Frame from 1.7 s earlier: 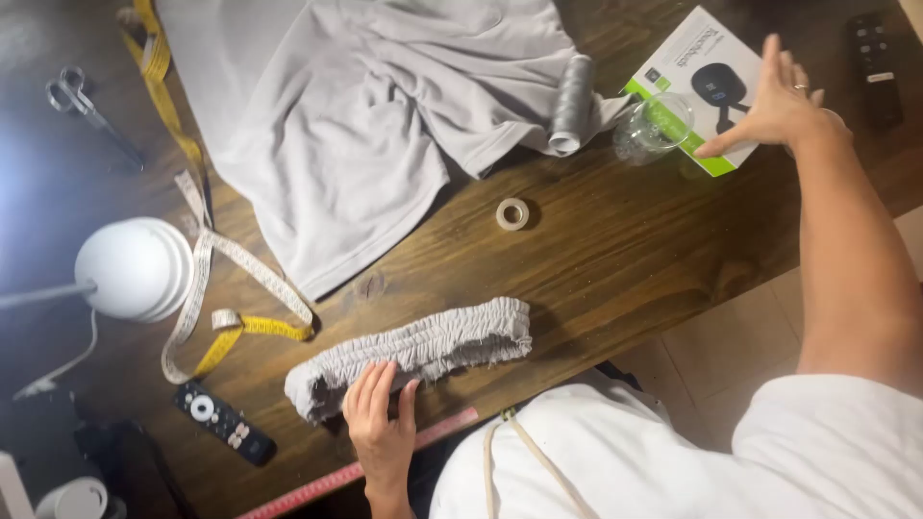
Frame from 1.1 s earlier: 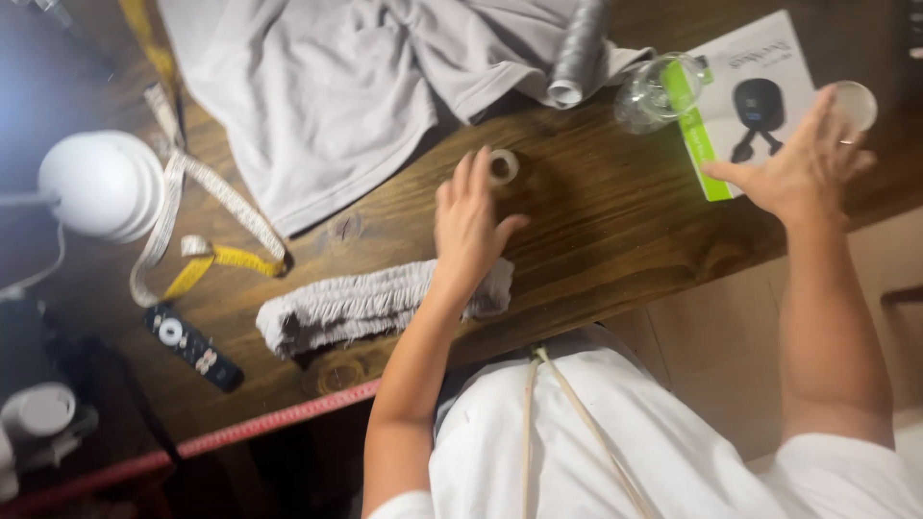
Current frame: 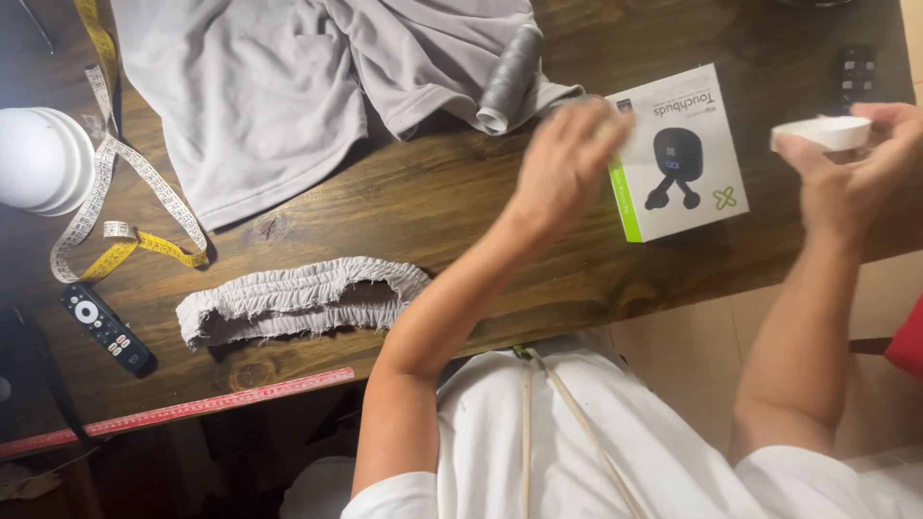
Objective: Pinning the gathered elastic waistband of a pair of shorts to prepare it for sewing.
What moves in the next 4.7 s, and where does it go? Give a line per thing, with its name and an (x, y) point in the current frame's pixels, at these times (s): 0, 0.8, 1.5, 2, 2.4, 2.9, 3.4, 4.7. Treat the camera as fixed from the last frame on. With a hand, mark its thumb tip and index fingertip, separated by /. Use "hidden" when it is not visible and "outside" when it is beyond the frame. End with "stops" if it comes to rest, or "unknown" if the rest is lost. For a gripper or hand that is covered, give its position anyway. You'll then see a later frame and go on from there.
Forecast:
gray gathered elastic waistband: (303, 298) (303, 298) (303, 298) (303, 298) (303, 298) (347, 298) (397, 270) (383, 277)
clear plastic jar: (598, 127) (612, 172) (441, 399) (88, 293) (14, 237) (6, 250) stops
white jar lid: (822, 134) (607, 187) (413, 407) (39, 280) outside outside stops
yellow and white measuring tape: (115, 173) (115, 173) (115, 173) (115, 173) (115, 173) (115, 173) (115, 173) (107, 238)
left hand: (595, 147)/(631, 116) (642, 196)/(625, 116) (433, 394)/(500, 359) (131, 288)/(65, 252) (55, 229)/outside (226, 332)/(220, 293) (229, 274)/(185, 236) (168, 136)/(115, 117)
right hand: (779, 136)/(866, 112) (610, 210)/(592, 168) (473, 434)/(434, 423) (341, 290)/(352, 205) unknown

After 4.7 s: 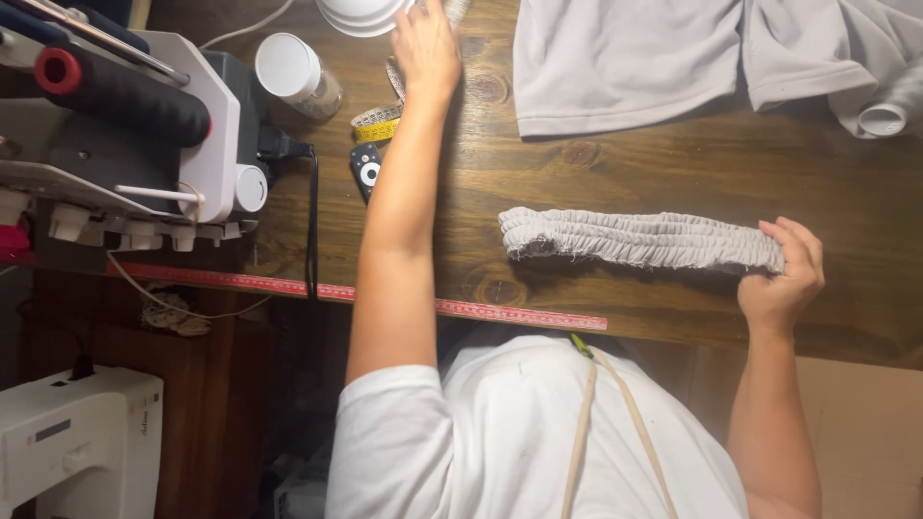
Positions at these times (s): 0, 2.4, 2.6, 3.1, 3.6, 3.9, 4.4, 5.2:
gray gathered elastic waistband: (642, 241) (643, 233) (637, 237) (665, 245) (675, 248) (623, 245) (761, 254) (731, 262)
yellow and white measuring tape: (384, 112) outside outside hidden hidden hidden hidden hidden
crocheted pincushion with pins: hidden (106, 323) (380, 253) (483, 171) (469, 172) stops
left hand: (464, 35)/outside (213, 335)/(125, 323) (409, 266)/(353, 231) (501, 207)/(477, 148) (686, 311)/(700, 214) (727, 286)/(701, 264) (659, 255)/(660, 264) (657, 256)/(653, 236)
right hand: (770, 252)/(763, 224) (740, 273)/(799, 230) (763, 272)/(779, 223) (820, 267)/(822, 222) (822, 289)/(806, 282) (731, 274)/(731, 288) (863, 228)/(868, 208) (842, 223)/(830, 222)

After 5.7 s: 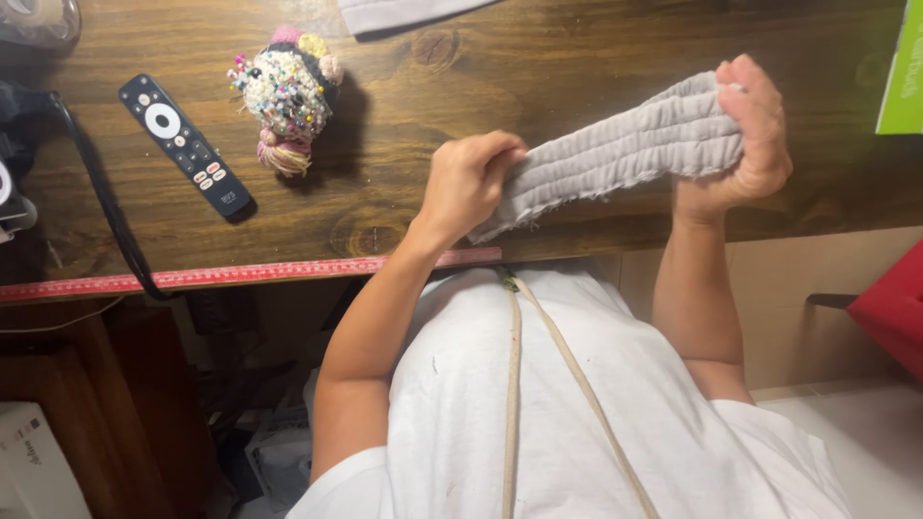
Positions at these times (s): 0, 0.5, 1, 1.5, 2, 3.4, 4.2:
gray gathered elastic waistband: (613, 156) (621, 146) (616, 146) (611, 155) (591, 130) (595, 138) (587, 140)
green thread snips: (509, 280) (509, 280) (509, 280) (509, 280) (509, 280) (578, 197) (591, 226)
left hand: (516, 153)/(519, 155) (634, 174)/(625, 149) (634, 172)/(644, 140) (600, 167)/(616, 129) (560, 145)/(557, 137) (525, 191)/(523, 184) (417, 262)/(420, 256)
right hand: (721, 97)/(719, 103) (650, 120)/(658, 108) (623, 133)/(634, 136) (662, 133)/(663, 147) (574, 189)/(581, 181) (564, 207)/(577, 242) (589, 243)/(604, 275)

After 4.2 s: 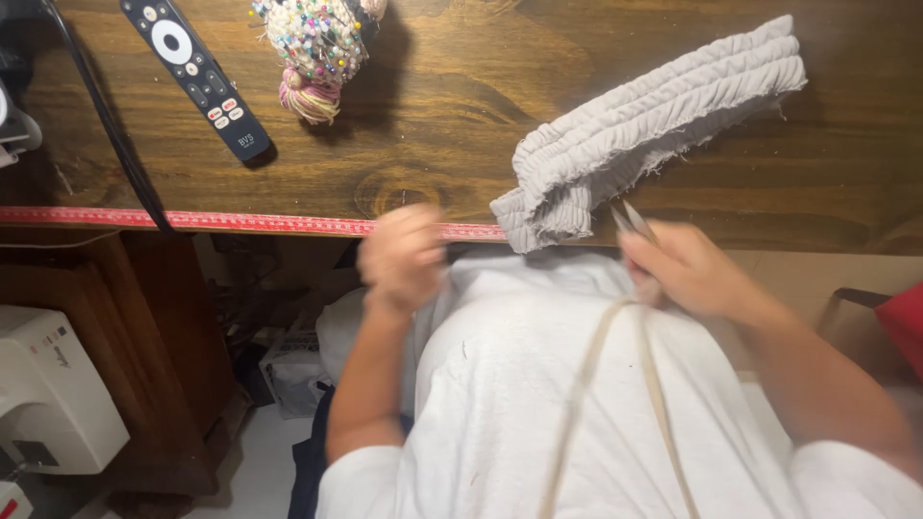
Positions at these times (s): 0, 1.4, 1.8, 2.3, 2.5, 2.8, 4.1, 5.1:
gray gathered elastic waistband: (649, 123) (642, 99) (624, 122) (610, 121) (602, 119) (619, 117) (622, 167) (608, 177)
green thread snips: (635, 228) (610, 273) stops
left hand: (436, 248)/(439, 238) (570, 177)/(545, 113) (564, 176)/(544, 123) (569, 176)/(568, 145) (563, 172)/(570, 136) (562, 166)/(571, 132) (597, 214)/(582, 167) (609, 176)/(601, 179)
right hand: (627, 242)/(636, 278) (568, 144)/(558, 143) (654, 162)/(654, 187) (592, 141)/(569, 145) (573, 143)/(564, 139) (650, 140)/(647, 171) (589, 157)/(579, 142) (623, 166)/(641, 174)

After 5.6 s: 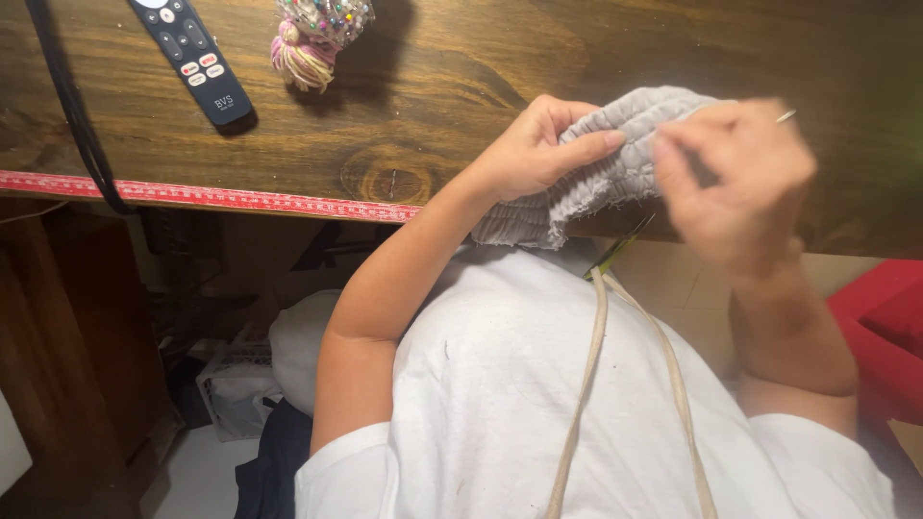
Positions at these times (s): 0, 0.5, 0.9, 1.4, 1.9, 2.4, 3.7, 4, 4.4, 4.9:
gray gathered elastic waistband: (620, 159) (639, 143) (630, 153) (626, 162) (639, 161) (639, 161) (595, 214) (634, 236) (648, 225) (628, 196)
light gray shorts: hidden hidden hidden hidden outside outside (615, 47) stops
left hand: (622, 143)/(630, 153) (637, 149)/(601, 172) (615, 146)/(619, 157) (613, 155)/(620, 156) (563, 27)/outside (423, 47)/(433, 42) (594, 252)/(605, 163) (646, 235)/(638, 236) (667, 214)/(651, 223) (642, 148)/(641, 160)
right hand: (662, 125)/(676, 122) (660, 142)/(665, 170) (677, 203)/(671, 212) (641, 133)/(648, 139) outside (835, 111)/(811, 81) (616, 212)/(621, 196) (666, 225)/(653, 219) (698, 212)/(687, 187) (666, 177)/(669, 177)

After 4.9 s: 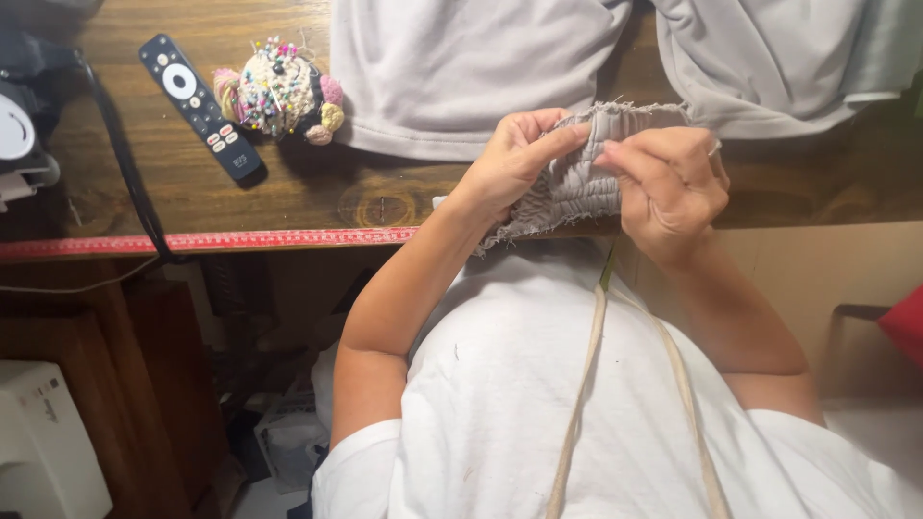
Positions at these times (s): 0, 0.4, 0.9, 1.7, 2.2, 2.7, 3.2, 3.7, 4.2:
gray gathered elastic waistband: (584, 176) (588, 158) (583, 161) (578, 150) (559, 142) (565, 158) (575, 141) (573, 153) (585, 143)
green thread snips: (607, 267) (607, 267) (573, 267) (604, 151) (564, 113) (603, 175) (627, 235) (627, 235) (635, 294)
left hand: (584, 130)/(588, 142) (571, 109)/(562, 130) (529, 126)/(541, 87) (541, 86)/(535, 82) (537, 62)/(527, 67) (471, 105)/(473, 97) (544, 155)/(546, 112) (550, 118)/(548, 95) (523, 91)/(525, 98)
right hand: (599, 147)/(602, 147) (699, 256)/(688, 272) (552, 268)/(557, 252) (608, 163)/(611, 134) (552, 128)/(579, 114) (584, 200)/(607, 183) (570, 116)/(572, 97) (565, 97)/(562, 105) (635, 293)/(650, 308)

